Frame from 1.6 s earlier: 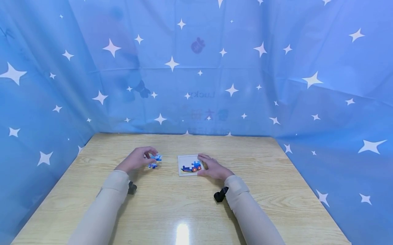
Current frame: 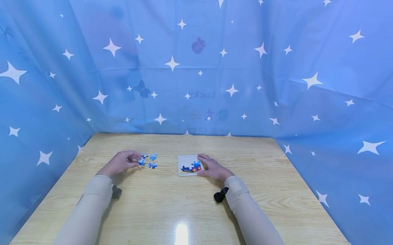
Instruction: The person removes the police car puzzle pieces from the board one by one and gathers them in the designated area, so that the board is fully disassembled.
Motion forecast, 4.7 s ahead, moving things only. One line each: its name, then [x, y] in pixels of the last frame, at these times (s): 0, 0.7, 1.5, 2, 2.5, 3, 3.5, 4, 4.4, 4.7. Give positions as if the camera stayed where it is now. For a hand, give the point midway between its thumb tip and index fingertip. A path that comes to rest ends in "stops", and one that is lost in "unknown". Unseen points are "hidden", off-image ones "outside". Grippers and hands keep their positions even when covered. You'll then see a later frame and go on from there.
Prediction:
left hand: [144, 162] [143, 165] [146, 165] [147, 166] [153, 161] [187, 160] [196, 162] [199, 164] stops

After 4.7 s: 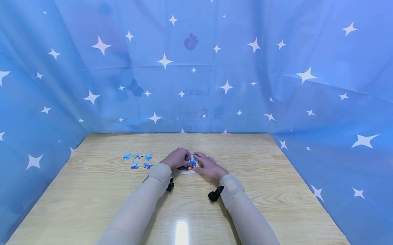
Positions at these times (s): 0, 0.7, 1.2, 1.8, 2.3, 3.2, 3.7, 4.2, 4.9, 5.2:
bright blue puzzle piece: [193, 163] [193, 162] [192, 162] [192, 162] [192, 163] [189, 163] [183, 161] [179, 162] [169, 162] [163, 162]
left hand: [196, 163] [194, 163] [195, 162] [195, 160] [194, 161] [192, 163] [186, 161] [182, 162] [172, 163] [166, 163]

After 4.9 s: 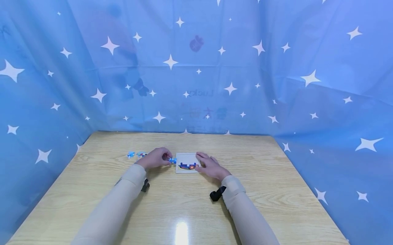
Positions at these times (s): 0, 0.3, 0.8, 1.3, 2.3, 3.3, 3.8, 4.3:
bright blue puzzle piece: [173, 161] [167, 161] [157, 160] [150, 161] [136, 162] [128, 163] stops
left hand: [176, 162] [170, 161] [160, 161] [153, 160] [138, 163] [131, 164] stops

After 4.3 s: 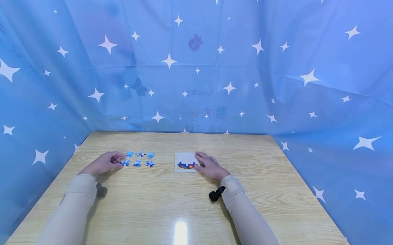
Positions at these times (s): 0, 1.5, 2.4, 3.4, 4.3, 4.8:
left hand: [128, 163] [180, 165] [186, 172] stops

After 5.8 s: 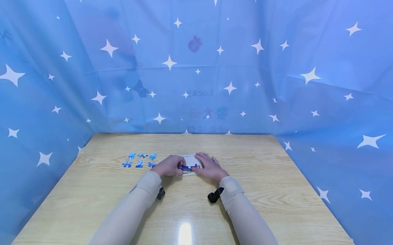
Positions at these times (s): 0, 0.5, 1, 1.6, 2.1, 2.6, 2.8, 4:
dark blue corner puzzle piece: [184, 168] [184, 168] [179, 167] [173, 167] [168, 167] [162, 169] [162, 169] [149, 173]
left hand: [188, 171] [188, 170] [184, 169] [177, 168] [172, 169] [166, 170] [166, 170] [154, 175]

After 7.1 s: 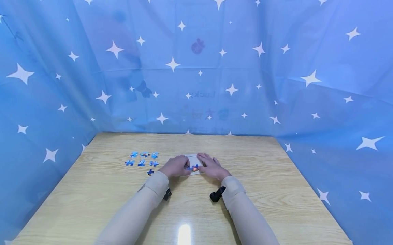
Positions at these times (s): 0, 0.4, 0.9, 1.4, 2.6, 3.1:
blue and red puzzle piece: [192, 169] [192, 169] [192, 167] [189, 166] [183, 166] [180, 166]
left hand: [194, 171] [196, 171] [194, 170] [191, 168] [186, 168] [182, 168]

